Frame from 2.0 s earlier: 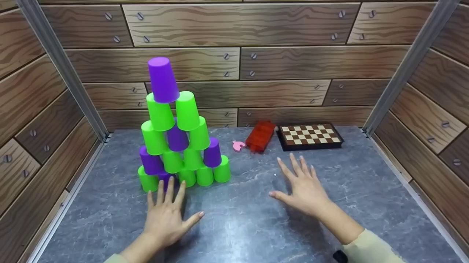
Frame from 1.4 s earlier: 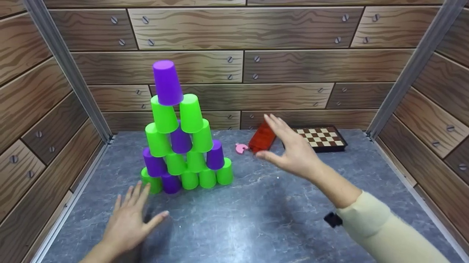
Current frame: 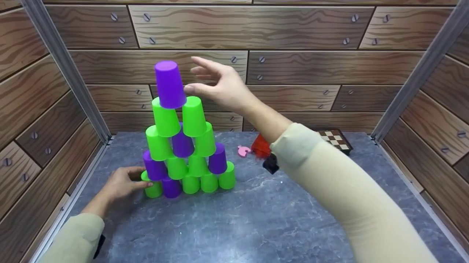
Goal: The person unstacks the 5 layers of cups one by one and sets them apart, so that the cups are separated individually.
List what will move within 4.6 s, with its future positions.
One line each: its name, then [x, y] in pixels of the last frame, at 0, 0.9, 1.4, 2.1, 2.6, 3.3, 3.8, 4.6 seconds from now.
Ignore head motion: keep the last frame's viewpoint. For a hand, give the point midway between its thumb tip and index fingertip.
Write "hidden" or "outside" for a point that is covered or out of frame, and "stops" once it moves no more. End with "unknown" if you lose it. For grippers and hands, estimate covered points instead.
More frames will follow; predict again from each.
purple plastic cup: [170, 84] [175, 79] [234, 77] [310, 120] [336, 144] [345, 163] [346, 163] [354, 166]
right hand: [198, 78] [182, 77] [241, 76] [315, 118] [341, 142] [349, 160] [349, 161] [340, 124]

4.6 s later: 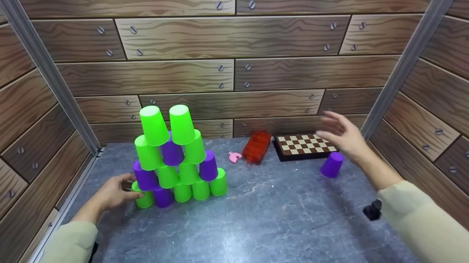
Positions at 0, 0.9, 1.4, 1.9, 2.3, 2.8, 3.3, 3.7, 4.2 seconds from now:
green plastic cup: [182, 124] [182, 124] [181, 124] [187, 119] [219, 111] [274, 113] [309, 127] [326, 143] [338, 160]
right hand: [325, 127] [207, 111] [187, 118] [194, 113] [226, 108] [280, 112] [315, 125] [331, 140] [345, 157]

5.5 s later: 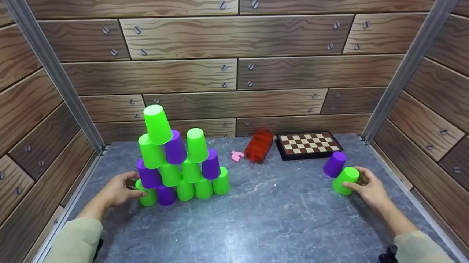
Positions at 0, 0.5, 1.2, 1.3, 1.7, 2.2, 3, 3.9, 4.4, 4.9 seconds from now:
green plastic cup: [158, 124] [158, 124] [158, 124] [158, 124] [158, 124] [158, 124] [158, 124] [161, 118] [216, 98] [275, 118]
right hand: [350, 177] [351, 176] [352, 172] [353, 168] [351, 144] [277, 114] [172, 110] [166, 114] [222, 94] [283, 113]

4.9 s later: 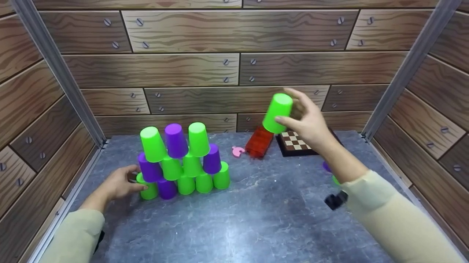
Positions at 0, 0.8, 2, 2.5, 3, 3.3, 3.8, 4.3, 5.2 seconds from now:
green plastic cup: [278, 113] [326, 155] [355, 189] [357, 189] [358, 187] [354, 188] stops
right hand: [285, 108] [333, 151] [360, 185] [363, 185] [364, 184] [365, 178] [342, 146] [261, 130] [203, 133]

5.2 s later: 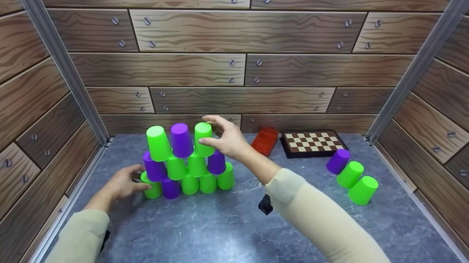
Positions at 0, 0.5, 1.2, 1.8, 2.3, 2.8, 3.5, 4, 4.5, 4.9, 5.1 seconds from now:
green plastic cup: [204, 139] [207, 136] [269, 126] [314, 141] [323, 155] [321, 161] stops
right hand: [209, 133] [213, 131] [275, 123] [320, 136] [328, 150] [326, 155] [324, 156] [325, 154] [308, 133] [257, 123] [229, 122]

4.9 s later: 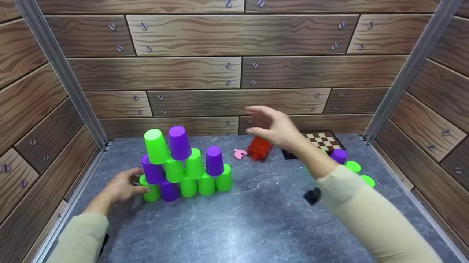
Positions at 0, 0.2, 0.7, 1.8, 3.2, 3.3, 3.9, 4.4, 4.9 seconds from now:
purple plastic cup: [179, 143] [179, 143] [179, 143] [185, 136] [303, 151] [308, 155] [322, 174] stops
right hand: [253, 125] [225, 124] [187, 135] [191, 133] [310, 148] [315, 152] [328, 170] [330, 173] [331, 173]

